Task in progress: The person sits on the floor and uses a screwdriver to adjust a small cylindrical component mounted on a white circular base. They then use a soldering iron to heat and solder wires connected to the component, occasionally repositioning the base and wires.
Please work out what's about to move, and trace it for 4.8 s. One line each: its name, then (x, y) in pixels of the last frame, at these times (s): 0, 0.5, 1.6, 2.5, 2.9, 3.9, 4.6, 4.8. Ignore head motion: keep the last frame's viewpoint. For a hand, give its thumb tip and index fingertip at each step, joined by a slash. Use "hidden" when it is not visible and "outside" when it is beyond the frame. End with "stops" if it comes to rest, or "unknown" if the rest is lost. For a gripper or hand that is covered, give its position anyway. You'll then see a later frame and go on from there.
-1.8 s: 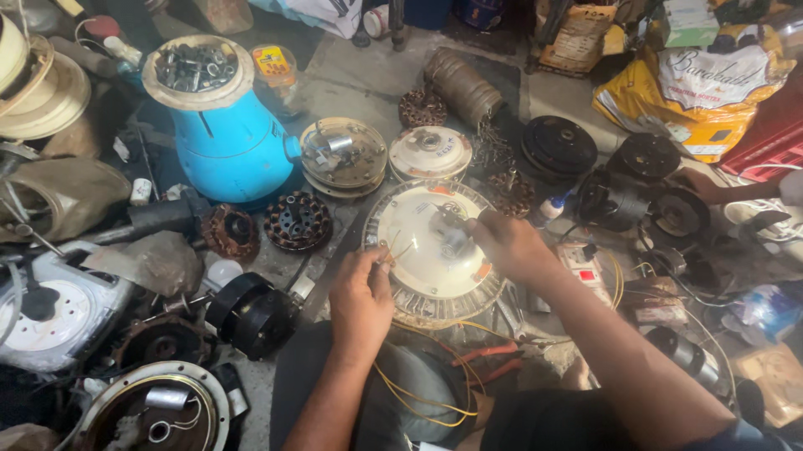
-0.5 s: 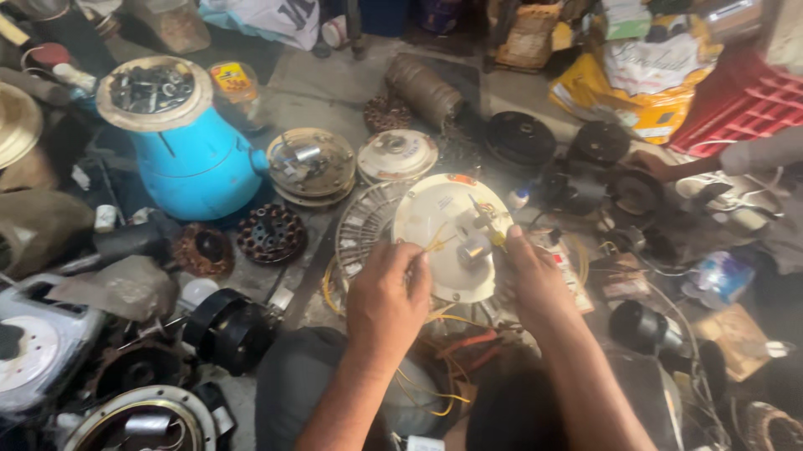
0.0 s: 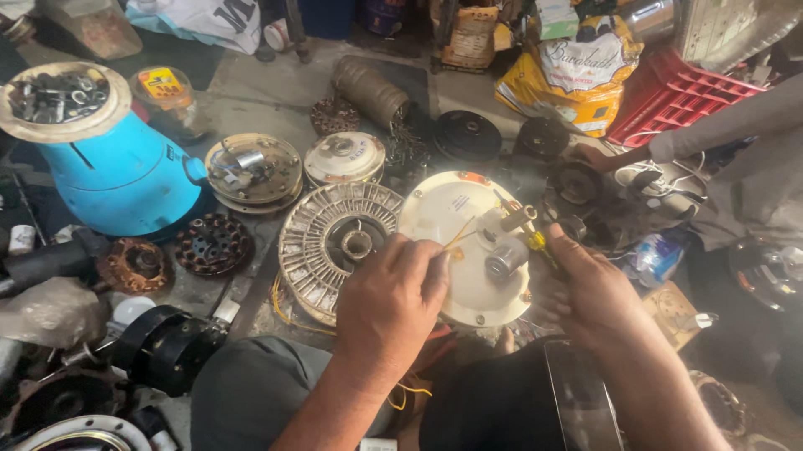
cream ceiling fan motor with capacitor: (469, 248) (471, 252) (466, 257) (465, 264) (449, 282) (462, 284) (525, 271) (533, 267)
yellow-handled screwdriver: (529, 232) (535, 237) (534, 241) (516, 253) (494, 265) (498, 274) (560, 273) (570, 273)
pair of yellow test wires: (457, 239) (463, 243) (455, 250) (449, 260) (432, 281) (452, 276) (517, 265) (535, 262)
left hand: (445, 260)/(434, 256) (457, 268)/(446, 260) (440, 282)/(444, 261) (436, 277)/(429, 277) (417, 293)/(410, 296) (439, 286)/(434, 278) (503, 272)/(498, 266) (520, 267)/(516, 262)
right hand: (557, 230)/(545, 266) (563, 233)/(549, 269) (554, 236)/(541, 266) (540, 241)/(524, 272) (515, 256)/(521, 277) (522, 270)/(499, 306) (585, 280)/(560, 309) (597, 281)/(570, 303)

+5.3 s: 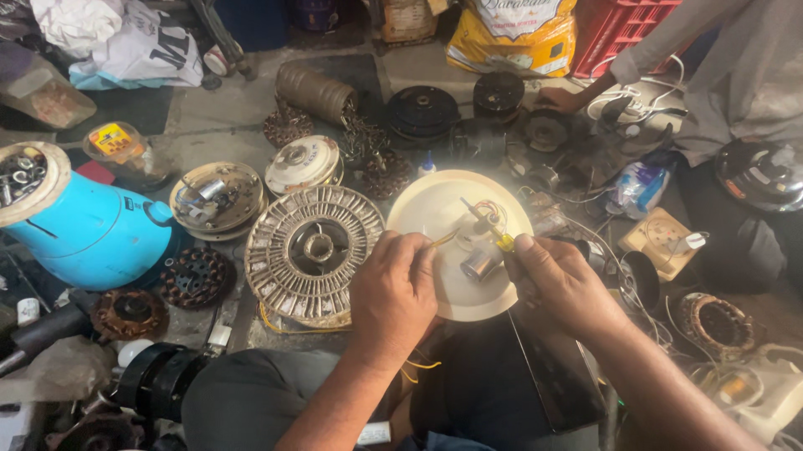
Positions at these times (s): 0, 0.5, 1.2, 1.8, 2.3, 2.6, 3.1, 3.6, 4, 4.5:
cream ceiling fan motor with capacitor: (462, 244) (461, 246) (470, 243) (601, 224) (629, 250) (631, 248) (635, 249) (598, 253) (588, 238) (571, 245)
yellow-handled screwdriver: (501, 238) (499, 240) (509, 247) (653, 232) (666, 256) (667, 254) (682, 261) (650, 267) (620, 258) (616, 257)
pair of yellow test wires: (443, 239) (441, 243) (454, 238) (607, 202) (621, 227) (623, 226) (508, 161) (541, 163) (512, 160) (493, 173)
left hand: (432, 249)/(424, 244) (429, 250)/(422, 247) (441, 248)/(434, 242) (584, 211)/(584, 194) (606, 230)/(601, 224) (602, 229)/(602, 222) (509, 173)/(506, 178) (538, 169)/(538, 176) (509, 172)/(513, 173) (494, 185)/(492, 188)
right hand: (524, 241)/(505, 264) (520, 238)/(507, 273) (533, 252)/(513, 276) (685, 243)/(647, 269) (696, 268)/(660, 293) (698, 265)/(662, 290) (709, 275)/(676, 297) (680, 276)/(652, 304) (635, 265)/(613, 293) (627, 269)/(614, 279)

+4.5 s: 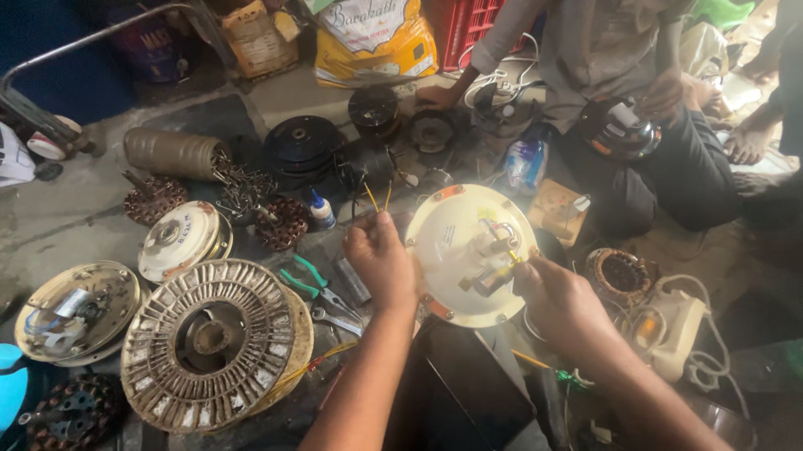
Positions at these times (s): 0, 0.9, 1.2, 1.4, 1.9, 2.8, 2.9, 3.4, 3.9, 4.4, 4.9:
cream ceiling fan motor with capacitor: (472, 256) (467, 252) (466, 244) (469, 246) (463, 250) (453, 254) (458, 254) (455, 255) (453, 260) (451, 278) (443, 276)
yellow-handled screwdriver: (514, 257) (510, 242) (509, 232) (511, 233) (508, 234) (490, 239) (493, 238) (491, 240) (492, 245) (485, 257) (479, 257)
pair of yellow test wires: (379, 202) (396, 205) (416, 222) (414, 224) (438, 237) (434, 239) (436, 236) (435, 239) (433, 245) (424, 264) (417, 264)
left hand: (383, 215)/(384, 217) (389, 224)/(381, 226) (409, 235)/(401, 236) (410, 237)/(403, 230) (430, 249)/(418, 247) (428, 253)/(416, 252) (427, 256)/(418, 249) (415, 255)/(420, 250) (404, 259)/(418, 249) (412, 264)/(404, 260) (405, 272)/(398, 267)
right hand: (525, 268)/(520, 277) (530, 239)/(526, 282) (528, 225)/(505, 264) (531, 230)/(515, 263) (526, 228)/(510, 264) (513, 236)/(494, 264) (512, 234)/(492, 267) (511, 236)/(500, 277) (514, 240)/(503, 276) (504, 252)/(496, 289) (495, 250)/(487, 288)

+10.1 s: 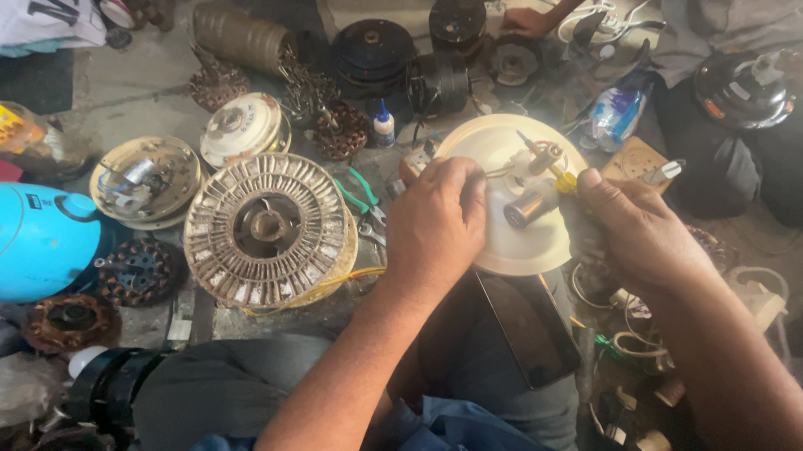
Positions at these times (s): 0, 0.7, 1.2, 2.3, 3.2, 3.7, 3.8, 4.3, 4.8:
right hand: (591, 175)/(563, 211) (572, 173)/(551, 213) (576, 177)/(549, 215) (575, 175)/(546, 212) (575, 177)/(545, 204) (573, 176)/(550, 213) (574, 176)/(554, 216) (577, 178)/(548, 211) (572, 178)/(548, 212)

